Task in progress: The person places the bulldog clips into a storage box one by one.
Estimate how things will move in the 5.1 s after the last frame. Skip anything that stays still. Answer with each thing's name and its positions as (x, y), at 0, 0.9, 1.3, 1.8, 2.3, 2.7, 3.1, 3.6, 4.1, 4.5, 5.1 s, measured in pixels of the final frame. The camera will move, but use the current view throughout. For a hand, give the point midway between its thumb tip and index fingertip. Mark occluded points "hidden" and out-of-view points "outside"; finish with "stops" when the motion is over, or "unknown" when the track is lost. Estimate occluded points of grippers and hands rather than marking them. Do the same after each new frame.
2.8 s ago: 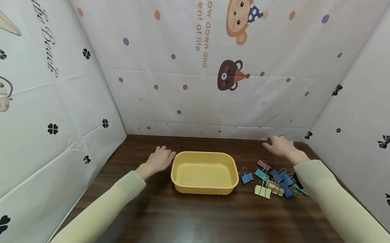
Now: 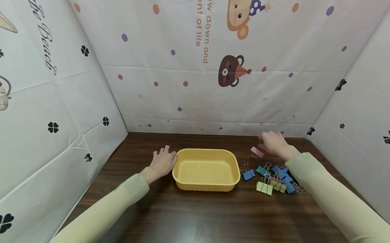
pink bulldog clip: (257, 152) (247, 148) (240, 149) (231, 150) (223, 152) (217, 152) (210, 156) (207, 158) (202, 162) (201, 162) (199, 168)
right hand: (263, 147) (252, 143) (245, 143) (235, 145) (225, 146) (219, 148) (213, 150) (209, 153) (204, 157) (203, 156) (211, 148)

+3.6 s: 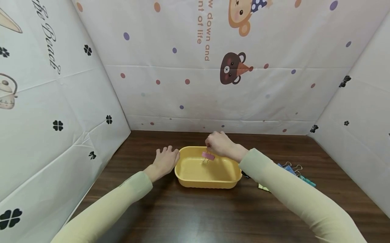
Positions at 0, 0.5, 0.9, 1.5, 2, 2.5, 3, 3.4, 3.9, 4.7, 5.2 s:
pink bulldog clip: (208, 156) (204, 160) (203, 160) (201, 166) stops
blue bulldog clip: (250, 173) (250, 173) (250, 173) (250, 173) (250, 173) (250, 173) (250, 173) (250, 173) (251, 173) (251, 165) (249, 164)
right hand: (210, 151) (206, 154) (205, 154) (213, 146) (234, 142) (245, 150) (249, 158) (250, 162) (252, 164) (254, 158) (254, 156)

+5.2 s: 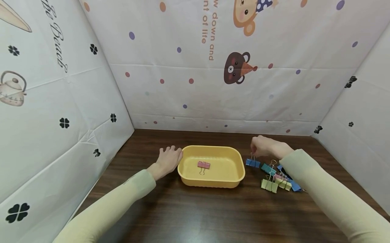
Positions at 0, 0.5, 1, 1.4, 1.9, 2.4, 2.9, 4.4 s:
blue bulldog clip: (253, 163) (252, 159) (250, 154) (245, 151) (236, 151) (226, 155) (219, 159) (216, 166)
right hand: (258, 156) (259, 153) (255, 147) (251, 144) (240, 144) (230, 147) (223, 152) (242, 147)

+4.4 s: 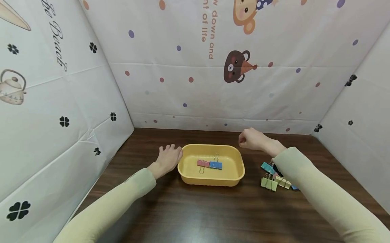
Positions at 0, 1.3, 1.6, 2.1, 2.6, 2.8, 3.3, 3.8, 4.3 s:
teal bulldog clip: (268, 167) (268, 167) (268, 167) (270, 166) (266, 161) (264, 158) (258, 156) (253, 153) (247, 151)
right hand: (242, 145) (272, 154) (276, 161) (276, 159) (275, 155) (271, 154) (264, 149) (260, 147) (253, 144)

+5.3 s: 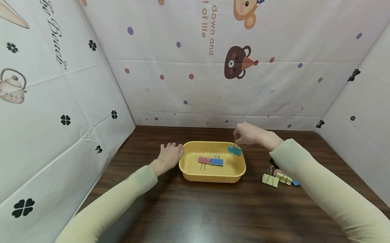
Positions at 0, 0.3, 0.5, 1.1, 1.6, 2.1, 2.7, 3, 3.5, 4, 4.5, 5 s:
teal bulldog clip: (235, 151) (230, 152) (228, 153) (220, 158) (217, 160) (216, 162) (214, 169) stops
right hand: (238, 144) (234, 145) (232, 146) (223, 151) (219, 154) (218, 154) (231, 147) (243, 143) (259, 145) (267, 160) (276, 167) (278, 171)

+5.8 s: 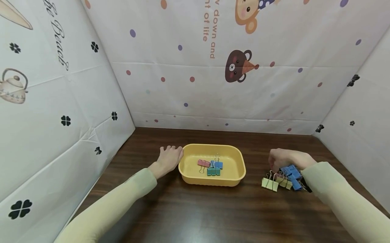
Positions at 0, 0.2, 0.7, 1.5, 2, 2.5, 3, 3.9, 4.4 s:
pale yellow bulldog clip: (269, 184) (269, 184) (267, 180) (264, 169) (261, 164) (257, 161) (253, 156) (240, 152) (233, 151)
right hand: (276, 172) (276, 173) (276, 171) (273, 163) (268, 158) (264, 152) (260, 147) (246, 142) (238, 142)

